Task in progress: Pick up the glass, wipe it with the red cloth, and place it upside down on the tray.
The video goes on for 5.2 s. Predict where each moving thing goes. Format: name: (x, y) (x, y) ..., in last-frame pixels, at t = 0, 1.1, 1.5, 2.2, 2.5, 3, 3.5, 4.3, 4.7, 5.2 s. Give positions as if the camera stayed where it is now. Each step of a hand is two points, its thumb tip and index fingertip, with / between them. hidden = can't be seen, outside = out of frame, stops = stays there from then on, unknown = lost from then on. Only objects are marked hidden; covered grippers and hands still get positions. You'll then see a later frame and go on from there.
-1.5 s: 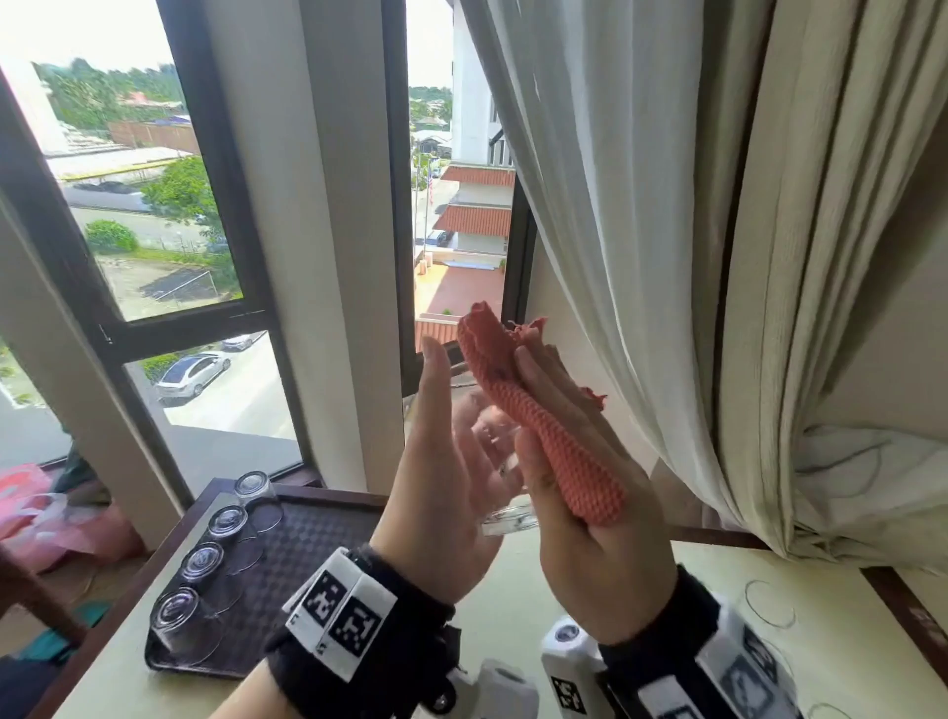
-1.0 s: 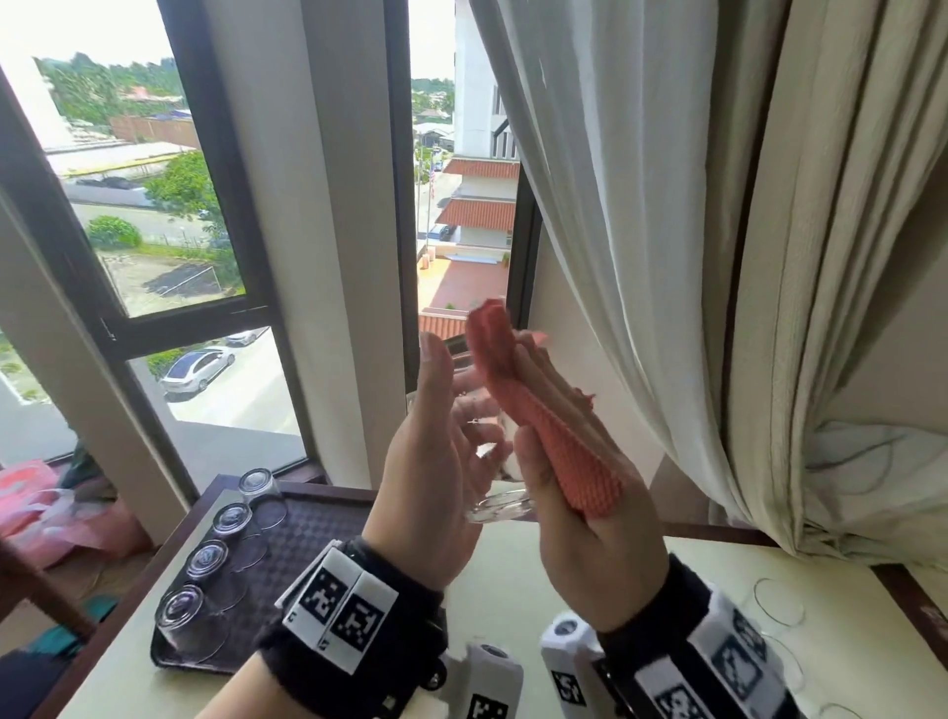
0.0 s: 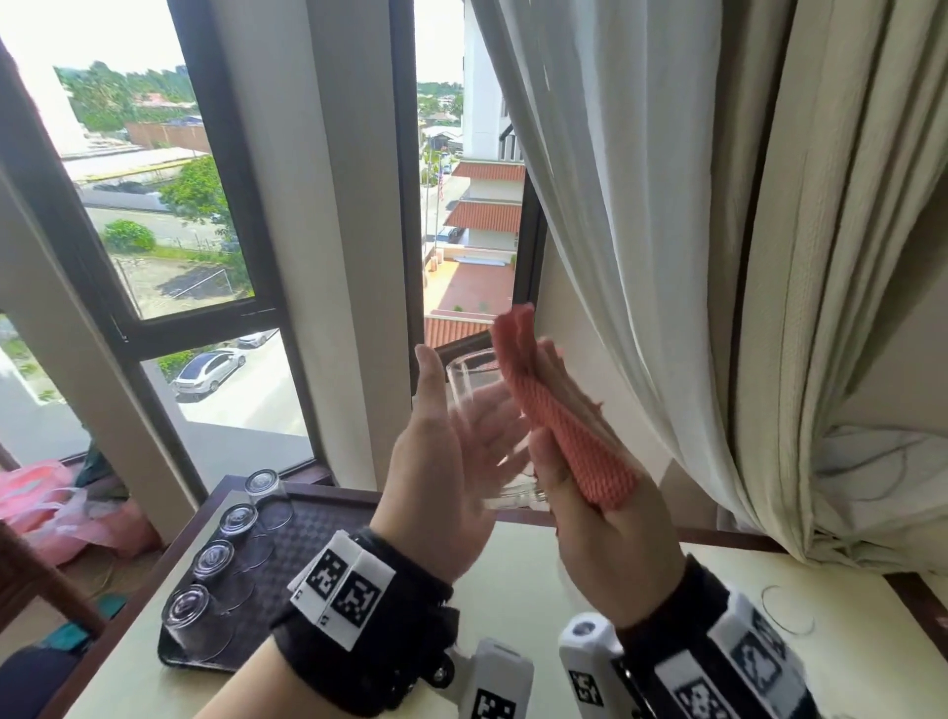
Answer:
red cloth: (563, 415) (574, 411) (549, 466) (552, 412) (535, 479) (521, 472) (506, 484) (556, 375) (540, 440) (548, 449)
clear drinking glass: (492, 430) (500, 425) (474, 406) (490, 427) (471, 398) (471, 393) (462, 388) (489, 399) (472, 399) (476, 396)
left hand: (434, 347)/(531, 399) (441, 329)/(554, 385) (410, 333)/(499, 366) (429, 349)/(519, 371) (416, 333)/(512, 365) (420, 320)/(497, 357) (419, 318)/(500, 362) (428, 324)/(522, 352) (422, 345)/(507, 382) (418, 324)/(496, 357)
right hand: (539, 440)/(537, 367) (557, 425)/(538, 373) (532, 484)/(525, 419) (538, 426)/(526, 367) (528, 496)/(517, 431) (517, 492)/(515, 421) (502, 503)/(500, 430) (540, 396)/(535, 335) (523, 458)/(523, 389) (533, 469)/(526, 404)

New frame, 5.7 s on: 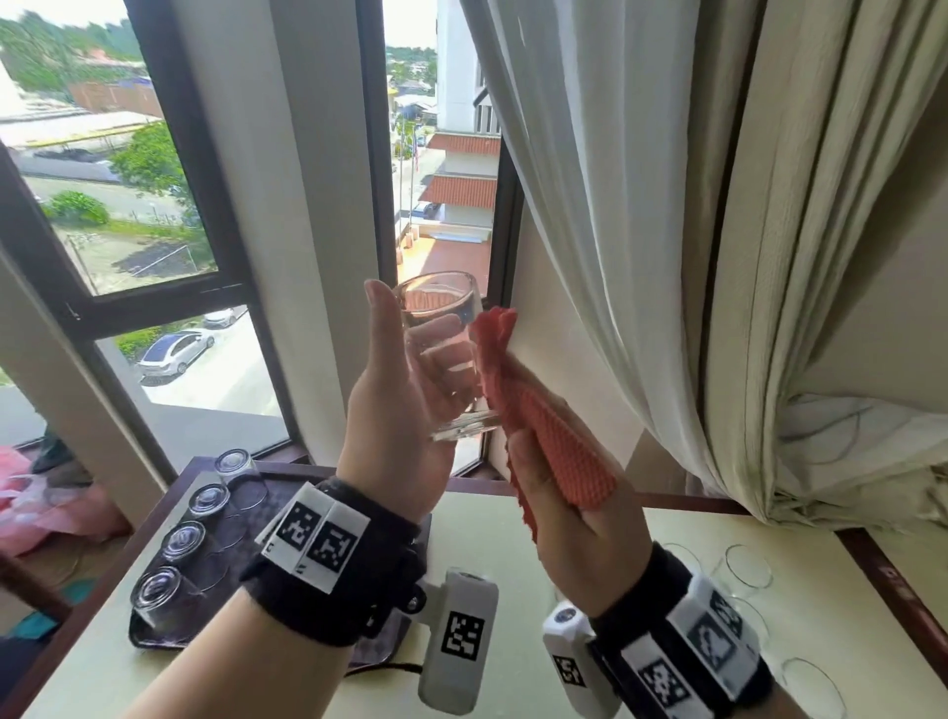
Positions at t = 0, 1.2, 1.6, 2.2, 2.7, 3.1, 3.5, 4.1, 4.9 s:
red cloth: (542, 421) (601, 440) (601, 440) (592, 440) (624, 433) (639, 395) (610, 430) (613, 427) (658, 478)
clear drinking glass: (450, 356) (517, 351) (536, 390) (548, 381) (555, 386) (577, 402) (537, 376) (527, 378) (569, 434)
left hand: (385, 272)/(476, 317) (528, 375)/(471, 320) (523, 357)/(486, 348) (530, 351)/(507, 342) (526, 349)/(513, 359) (607, 414)/(556, 400) (561, 374)/(546, 383) (558, 391)/(522, 363) (552, 393)/(550, 400)
right hand: (523, 433)/(507, 380) (617, 409)/(564, 418) (620, 365)/(569, 383) (655, 379)/(569, 404) (646, 339)/(578, 370) (665, 342)/(621, 333) (589, 415)/(571, 364) (597, 437)/(578, 373) (645, 504)/(595, 450)

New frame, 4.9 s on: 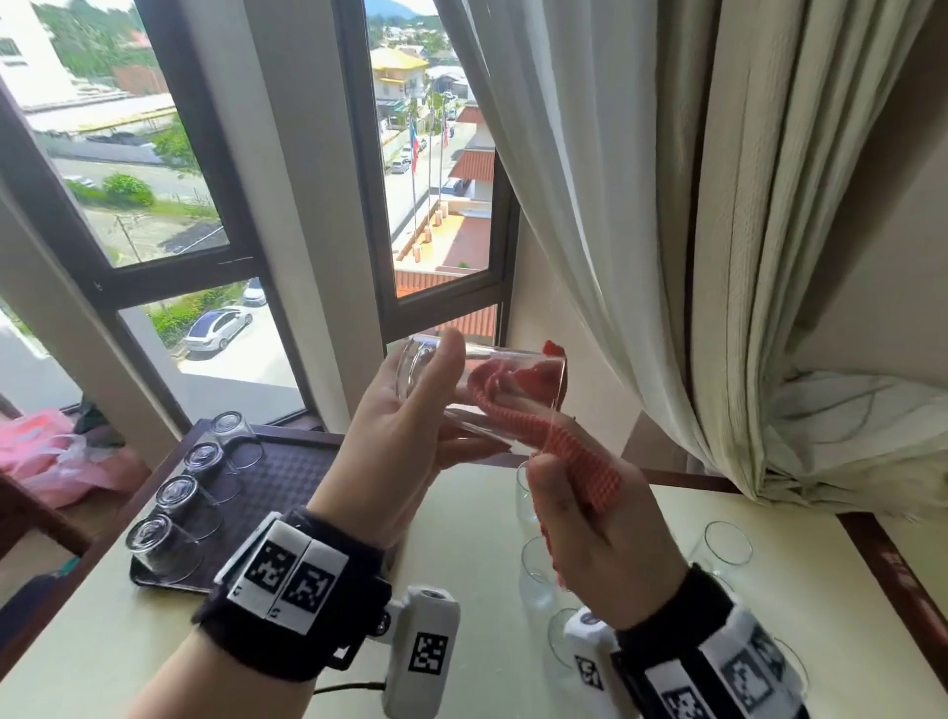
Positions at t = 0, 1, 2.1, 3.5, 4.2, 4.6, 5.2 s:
red cloth: (551, 430) (426, 450) (375, 390) (368, 383) (384, 412) (358, 444) (389, 447)
clear drinking glass: (483, 388) (276, 380) (208, 356) (257, 335) (235, 369) (229, 392) (285, 396)
left hand: (454, 344)/(474, 356) (389, 361)/(395, 311) (336, 318)/(356, 313) (307, 323)/(369, 299) (289, 329)/(349, 304) (304, 332)/(348, 322) (349, 336)/(374, 338)
right hand: (526, 453)/(498, 402) (407, 491)/(400, 495) (411, 494)/(396, 479) (313, 389)/(322, 362) (315, 492)/(300, 423) (337, 483)/(297, 390) (346, 498)/(319, 434)

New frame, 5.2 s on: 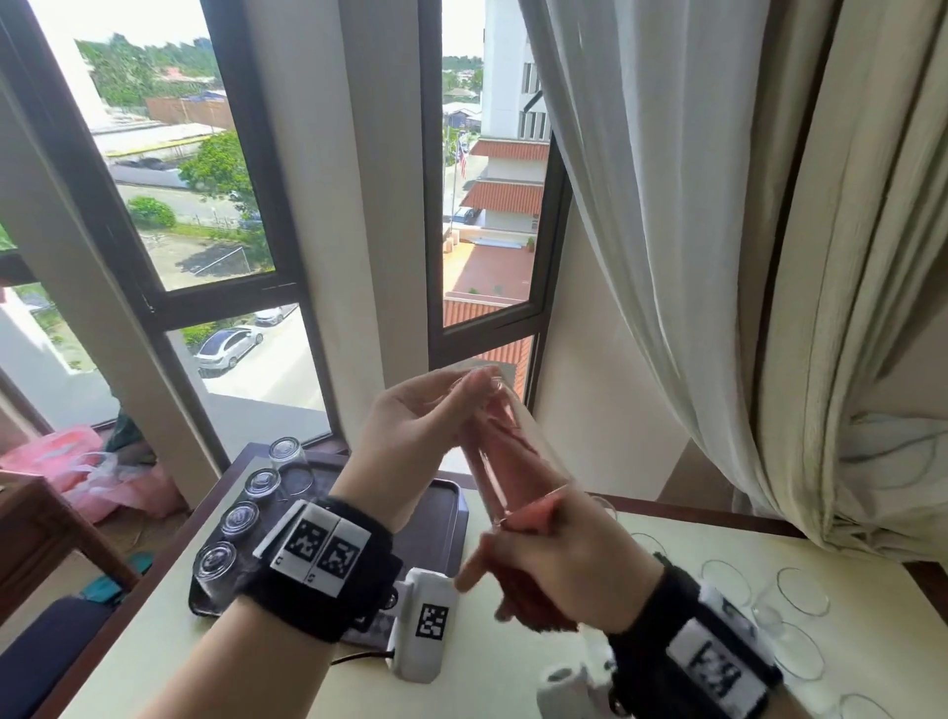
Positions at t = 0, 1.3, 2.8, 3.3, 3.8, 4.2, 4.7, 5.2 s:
red cloth: (521, 489) (491, 484) (447, 570) (455, 593) (601, 599) (721, 656) (706, 591) (552, 446)
clear drinking glass: (514, 449) (461, 450) (339, 468) stops
clear drinking glass: hidden hidden (598, 604) (598, 604) (598, 604) (614, 611) (583, 553) (509, 442)
left hand: (494, 380)/(501, 379) (415, 415)/(424, 391) (355, 464)/(341, 447) (369, 462)/(342, 439) (553, 572)/(547, 539) (631, 643)/(618, 572) (609, 572)/(564, 522) (502, 407)/(514, 399)
right hand: (479, 540)/(453, 474) (453, 522)/(423, 503) (435, 593)/(426, 559) (443, 603)/(442, 588) (581, 607)/(586, 582) (696, 664)/(701, 630) (685, 577)/(690, 569) (543, 464)/(546, 398)

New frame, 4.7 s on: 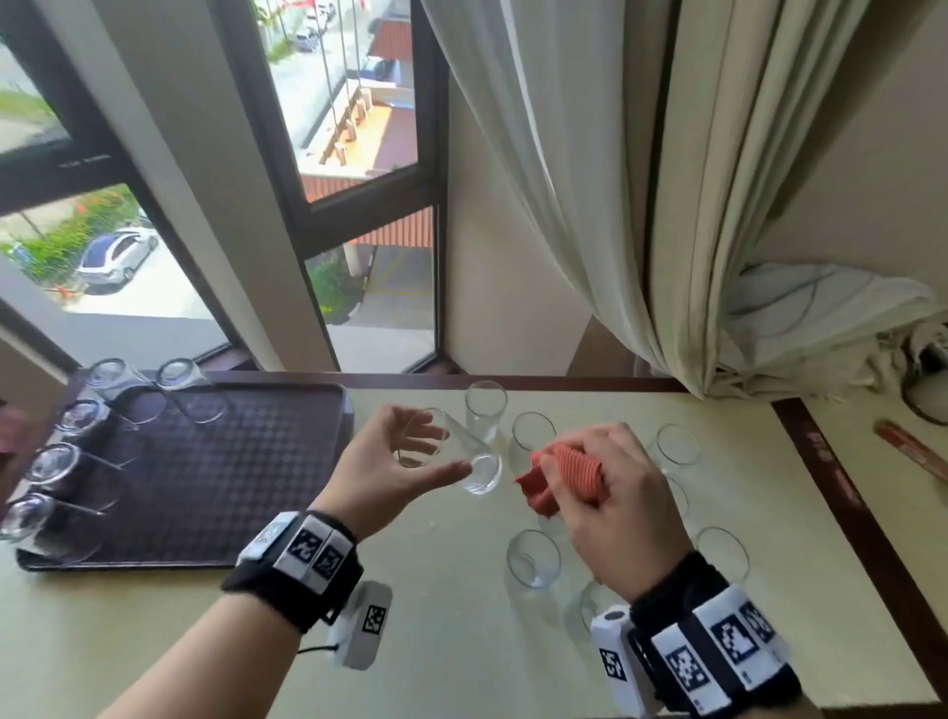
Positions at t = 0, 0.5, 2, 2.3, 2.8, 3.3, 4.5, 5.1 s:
red cloth: (564, 477) (298, 347) (213, 235) (293, 354) (285, 399) (285, 346) (277, 359) (293, 355)
clear drinking glass: (449, 451) (266, 346) (190, 283) (236, 292) (225, 257) (248, 256) (203, 235) (201, 254)
left hand: (471, 468)/(430, 420) (188, 294)/(299, 282) (39, 165)/(233, 202) (96, 199)/(261, 224) (105, 170)/(281, 205) (145, 171)/(296, 202) (58, 123)/(266, 191) (25, 110)/(243, 164)
right hand: (544, 466)/(549, 457) (291, 375)/(278, 274) (184, 257)/(153, 168) (276, 358)/(259, 278) (309, 416)/(262, 333) (309, 375)/(275, 292) (295, 385)/(259, 298) (258, 347)/(258, 256)

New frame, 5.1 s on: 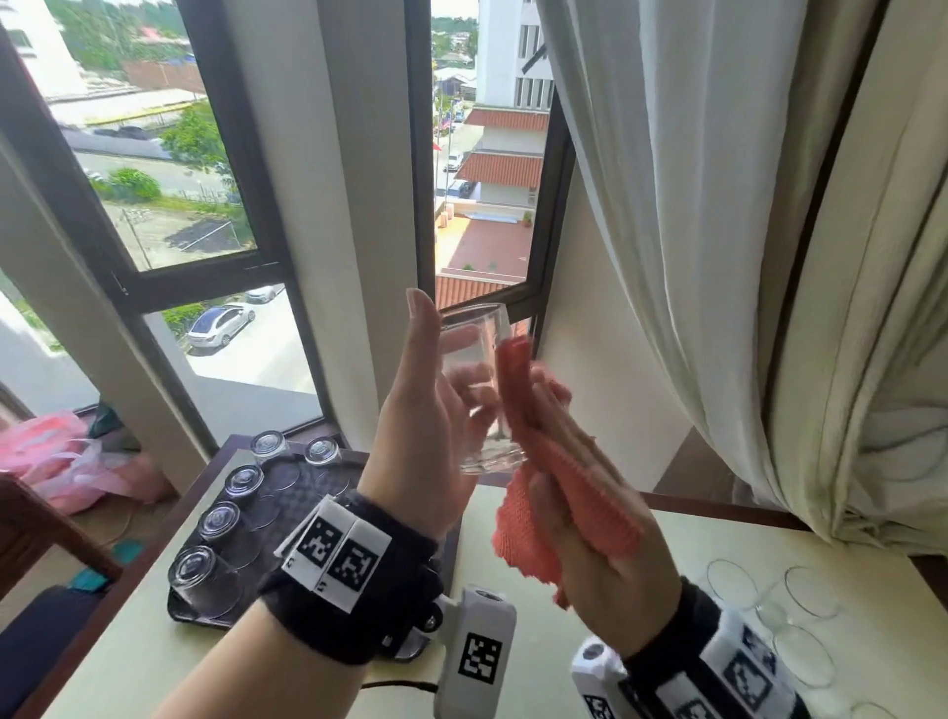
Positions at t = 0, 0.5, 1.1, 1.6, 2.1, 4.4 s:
red cloth: (555, 477) (529, 474) (544, 459) (537, 465) (543, 456) (548, 478)
clear drinking glass: (478, 388) (461, 365) (474, 382) (477, 382) (473, 368) (483, 393)
left hand: (424, 303)/(499, 321) (395, 275)/(482, 320) (414, 294)/(491, 334) (420, 298)/(506, 339) (403, 289)/(510, 324) (421, 299)/(507, 351)
right hand: (536, 470)/(527, 396) (509, 487)/(505, 406) (525, 471)/(522, 391) (517, 481)/(514, 405) (531, 469)/(533, 391) (539, 496)/(535, 419)

